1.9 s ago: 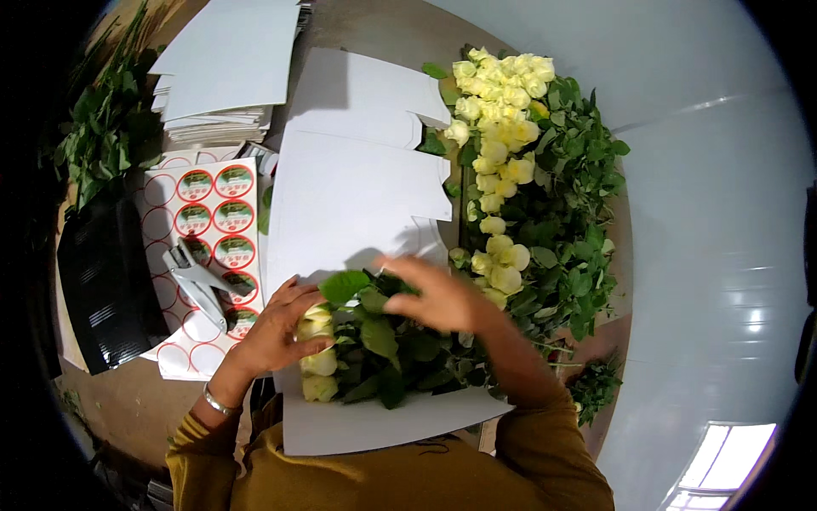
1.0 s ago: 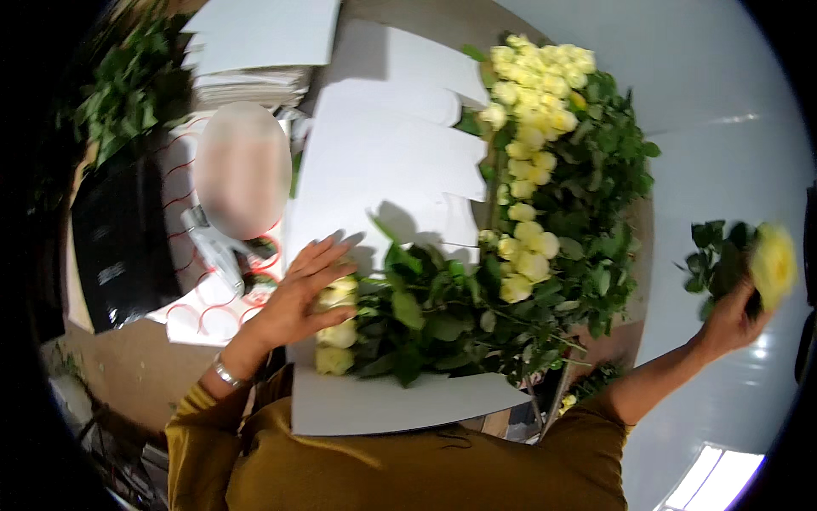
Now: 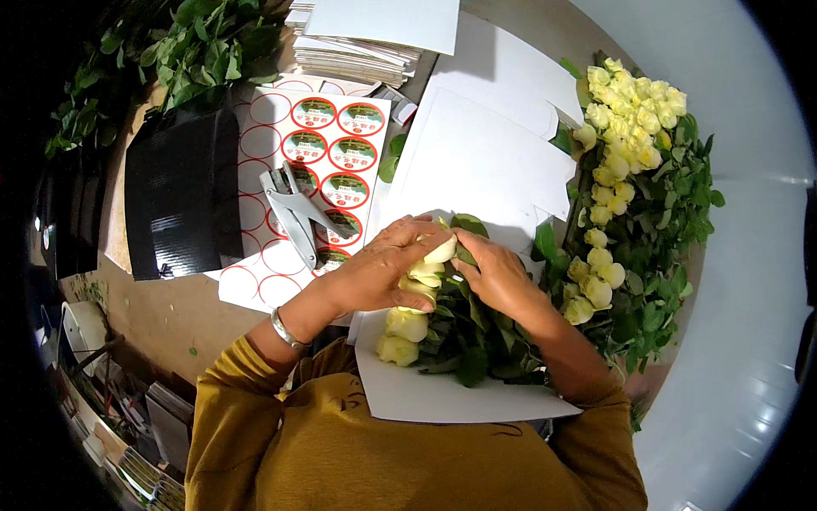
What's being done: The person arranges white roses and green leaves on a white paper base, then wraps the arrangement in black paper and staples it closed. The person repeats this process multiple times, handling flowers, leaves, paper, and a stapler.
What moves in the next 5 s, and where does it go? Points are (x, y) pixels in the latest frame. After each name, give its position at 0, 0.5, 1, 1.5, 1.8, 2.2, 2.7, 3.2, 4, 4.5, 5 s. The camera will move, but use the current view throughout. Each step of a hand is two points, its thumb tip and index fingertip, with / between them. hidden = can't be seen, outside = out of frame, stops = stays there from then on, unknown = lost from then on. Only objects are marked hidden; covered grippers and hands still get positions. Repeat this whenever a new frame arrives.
small white cardboard sheet: (386, 20) outside (600, 96) (439, 304) (420, 314) (429, 308) (444, 295) (442, 296) (443, 295) (440, 294) (449, 295)
white rose with leafy stem: hidden hidden hidden hidden hidden hidden hidden hidden hidden (660, 252) (628, 282)
left hand: (428, 307)/(455, 233) (433, 308)/(455, 239) (438, 300)/(453, 231) (455, 218)/(440, 227) (452, 237)/(444, 228) (450, 235)/(444, 225) (428, 276)/(456, 247) (403, 360)/(433, 262) (402, 359)/(435, 261) (398, 357)/(444, 259) (405, 353)/(447, 257)
right hand: (455, 267)/(455, 225) (410, 59)/(411, 17) (656, 97)/(642, 82) (474, 238)/(482, 239) (446, 303)/(468, 239) (427, 361)/(444, 279) (414, 356)/(434, 279) (625, 214)/(625, 204) (624, 224)/(633, 203) (640, 256)/(659, 230) (620, 294)/(635, 270)

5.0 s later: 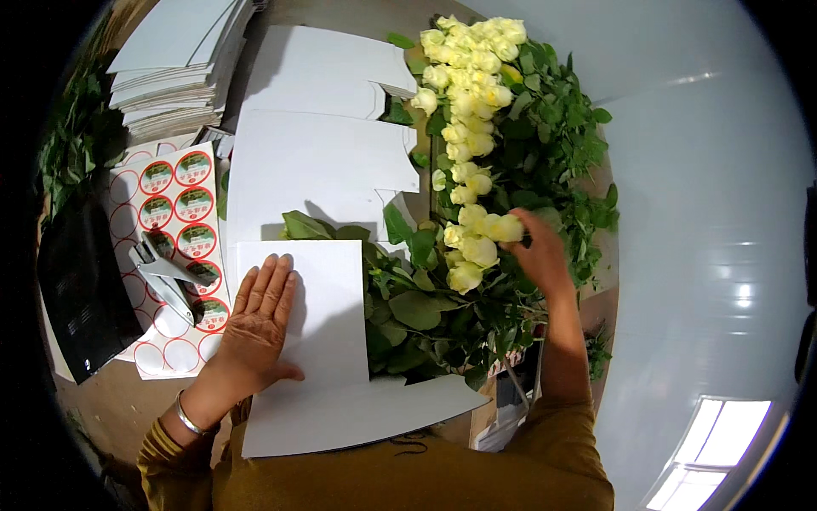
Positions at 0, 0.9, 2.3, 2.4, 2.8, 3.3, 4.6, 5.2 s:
small white cardboard sheet: (309, 310) hidden (304, 310) (306, 310) (304, 308) (303, 310) (303, 293) (300, 292)
white rose with leafy stem: (507, 229) (488, 217) stops
white rose with leafy stem: hidden (565, 202) (289, 391) stops
white rose with leafy stem: hidden hidden (458, 171) (458, 171) (501, 177) (779, 306) (291, 365) hidden
white rose with leafy stem: hidden hidden hidden hidden hidden hidden (492, 101) (560, 136)
right hand: (506, 244)/(514, 213) (552, 210)/(559, 180) (464, 176)/(459, 167) (496, 174)/(494, 161) (512, 191)/(501, 166) (763, 272)/(777, 265) (538, 80)/(539, 65) (554, 139)/(561, 118)

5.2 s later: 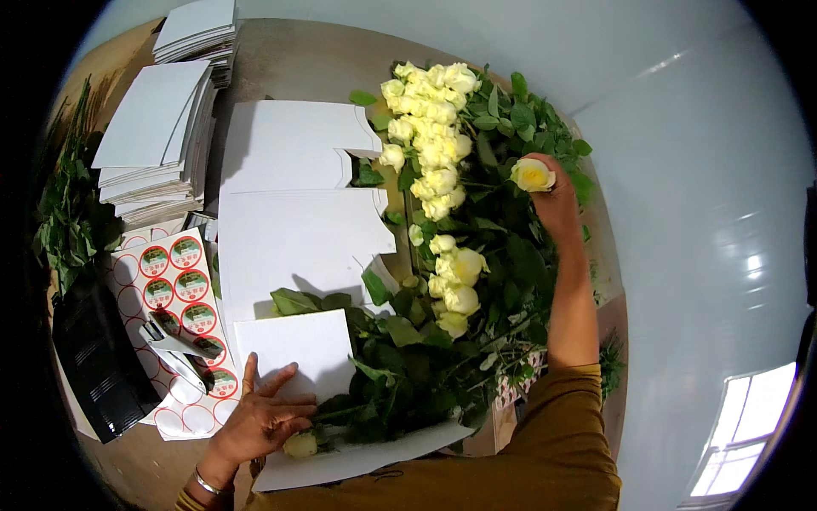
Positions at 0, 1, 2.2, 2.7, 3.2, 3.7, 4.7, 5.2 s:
small white cardboard sheet: (299, 358) (290, 342) (290, 342) (290, 342) (290, 342) (290, 342) hidden hidden
white rose with leafy stem: (465, 266) (465, 266) (710, 240) (298, 361) stops
white rose with leafy stem: (532, 175) (300, 387) (297, 392) (297, 389) (291, 392) (291, 395) (299, 387) (298, 388)
white rose with leafy stem: hidden hidden hidden (433, 236) (433, 236) (442, 231) (289, 326) (285, 331)
left hand: (308, 427)/(311, 417) (307, 424)/(286, 352) (305, 407)/(305, 376) (308, 405)/(292, 346) (303, 409)/(291, 353) (303, 412)/(293, 366) (309, 411)/(296, 363) (305, 414)/(296, 352)
right hand: (526, 178)/(531, 156) (324, 395)/(306, 375) (677, 266)/(698, 241) (312, 369)/(298, 347) (456, 311)/(449, 298) (467, 230)/(462, 212) (326, 337)/(308, 302) (319, 341)/(297, 309)

